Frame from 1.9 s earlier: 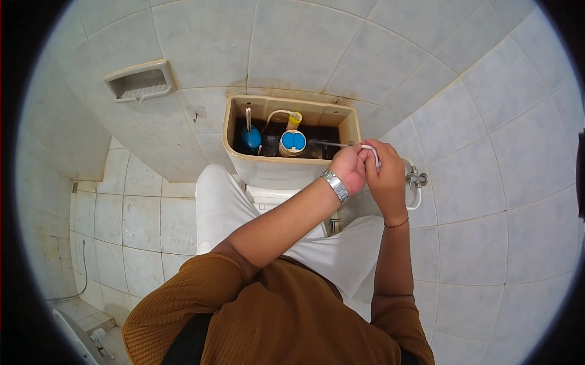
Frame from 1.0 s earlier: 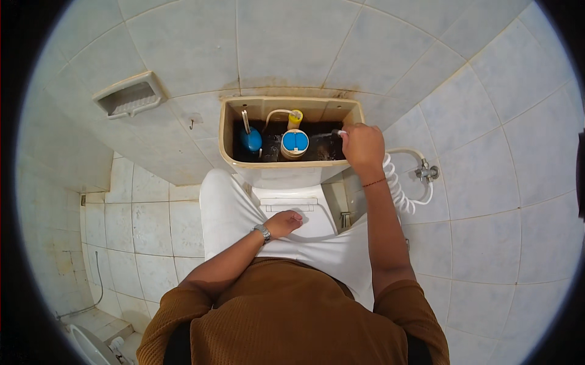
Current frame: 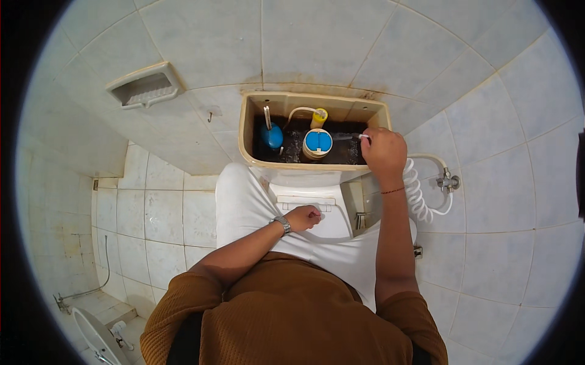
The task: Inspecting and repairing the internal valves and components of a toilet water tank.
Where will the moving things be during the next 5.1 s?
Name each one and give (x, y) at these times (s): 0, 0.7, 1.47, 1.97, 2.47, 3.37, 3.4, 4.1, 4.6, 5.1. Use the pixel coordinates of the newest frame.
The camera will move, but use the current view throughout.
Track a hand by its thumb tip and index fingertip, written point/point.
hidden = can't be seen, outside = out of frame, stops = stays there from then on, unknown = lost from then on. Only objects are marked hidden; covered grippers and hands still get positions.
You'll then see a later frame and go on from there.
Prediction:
white coiled hose: (416, 194) (416, 193) (409, 162) (420, 144) (420, 145) (422, 146) (420, 147) (415, 173) stops
left hand: (319, 219)/(318, 218) (319, 219)/(317, 219) (318, 217)/(317, 219) (328, 214)/(321, 218) (326, 214)/(320, 222) (326, 216)/(320, 222) (326, 216)/(319, 223) (319, 218)/(317, 219) (280, 181)/(283, 185) (211, 120)/(205, 117)
right hand: (364, 139)/(367, 137) (366, 144)/(367, 146) (340, 151)/(341, 150) (357, 141)/(355, 139) (353, 142)/(356, 138) (357, 140)/(357, 137) (356, 140)/(356, 137) (348, 144)/(349, 143) stops

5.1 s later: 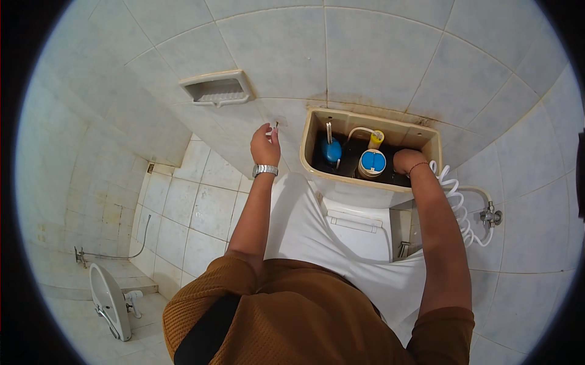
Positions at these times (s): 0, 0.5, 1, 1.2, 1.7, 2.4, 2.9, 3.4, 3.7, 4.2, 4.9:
white coiled hose: (458, 204) (458, 204) (459, 204) (459, 204) (459, 210) (464, 208) (465, 207) (478, 225) (430, 162) (426, 165) (445, 214)
left hand: (276, 129)/(270, 125) (277, 129)/(275, 131) (275, 126)/(279, 134) (277, 125)/(282, 132) (298, 157)/(307, 155) (305, 155)/(311, 151) (306, 155)/(312, 151) (299, 149)/(304, 143) (322, 163)/(321, 144) (323, 159)/(323, 148) (323, 158)/(322, 158)

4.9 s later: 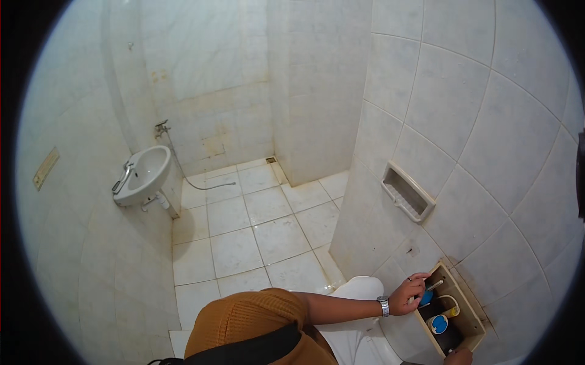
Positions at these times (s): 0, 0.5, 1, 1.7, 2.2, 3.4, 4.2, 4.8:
white coiled hose: outside outside outside (448, 353) (448, 352) outside stops
left hand: (418, 299)/(416, 299) (403, 294)/(402, 294) (415, 302)/(415, 301) (416, 300)/(415, 296) (416, 301)/(415, 297) (413, 299)/(411, 294) stops
right hand: (455, 351)/(454, 357) (438, 354)/(436, 357) (448, 359)/(447, 363) (451, 354)/(448, 360) (451, 352)/(449, 359) (449, 355)/(447, 359) (450, 357)/(449, 359) (453, 354)/(452, 356)

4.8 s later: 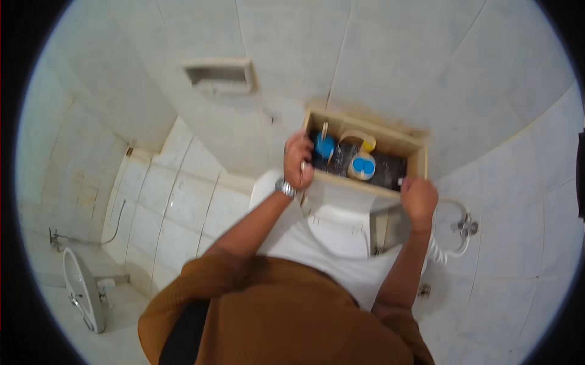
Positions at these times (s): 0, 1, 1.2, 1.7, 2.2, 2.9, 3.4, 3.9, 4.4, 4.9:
white coiled hose: (435, 250) (435, 251) (435, 251) (438, 250) (433, 224) (432, 227) (433, 226) (455, 248) stops
right hand: (408, 179)/(409, 181) (406, 183)/(407, 185) (406, 183)/(407, 184) (406, 177)/(408, 178) (387, 169)/(387, 169) (388, 172)/(387, 171) (387, 169)/(388, 169) (394, 146)/(397, 144) (384, 135)/(383, 133) (382, 133)/(383, 133)

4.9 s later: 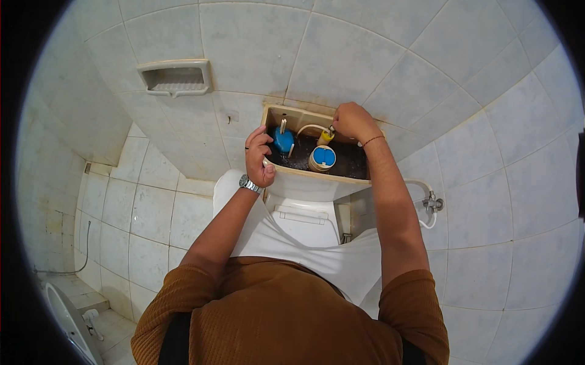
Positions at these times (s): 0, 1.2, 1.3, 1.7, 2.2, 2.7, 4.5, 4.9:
white coiled hose: (423, 221) (397, 208) (397, 208) (397, 206) (372, 174) (393, 198) (394, 165) (395, 184)
white toilet seat lid: (305, 231) (305, 231) (305, 231) (305, 231) (305, 231) (299, 251) (322, 226) (319, 242)
left hand: (273, 163)/(268, 153) (272, 162)/(267, 153) (271, 162)/(266, 153) (272, 162)/(267, 152) (266, 169)/(260, 161) (260, 256)/(241, 243) (338, 254)/(288, 249) (331, 269)/(282, 262)
right hand: (339, 122)/(339, 122) (345, 162)/(344, 160) (344, 161)/(344, 159) (343, 157)/(345, 156) (343, 133)/(345, 134) (345, 140)/(348, 144) (357, 120)/(357, 122) (354, 124)/(354, 127)

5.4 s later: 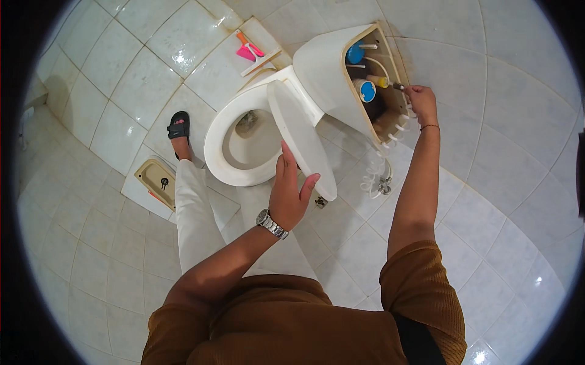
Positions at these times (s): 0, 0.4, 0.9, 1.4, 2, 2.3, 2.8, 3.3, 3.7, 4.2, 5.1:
white coiled hose: (383, 152) (385, 150) (385, 150) (386, 150) (367, 175) (360, 175) (356, 163) (356, 162) (356, 168) (361, 172) (358, 144)
white toilet seat lid: (303, 140) (303, 140) (302, 140) (302, 140) (298, 141) (294, 143) (296, 145) (296, 145) (263, 145) (251, 137) (273, 136)
left hand: (316, 175)/(282, 141) (317, 177)/(282, 141) (318, 176)/(283, 141) (320, 175)/(283, 140) (305, 182)/(275, 147) (290, 185)/(263, 150) (274, 186)/(255, 151) (267, 186)/(249, 153) (219, 192)/(209, 170) (208, 163)/(197, 157) (349, 25)/(328, 17)
right hand: (405, 88)/(405, 92) (405, 86)/(406, 89) (404, 86)/(404, 89) (403, 85)/(403, 90) (381, 116)/(381, 119) (376, 116)/(374, 118) (368, 117)/(364, 122) (368, 110)/(363, 117) (371, 106)/(363, 123) (365, 106)/(362, 119) (352, 102)/(351, 106)

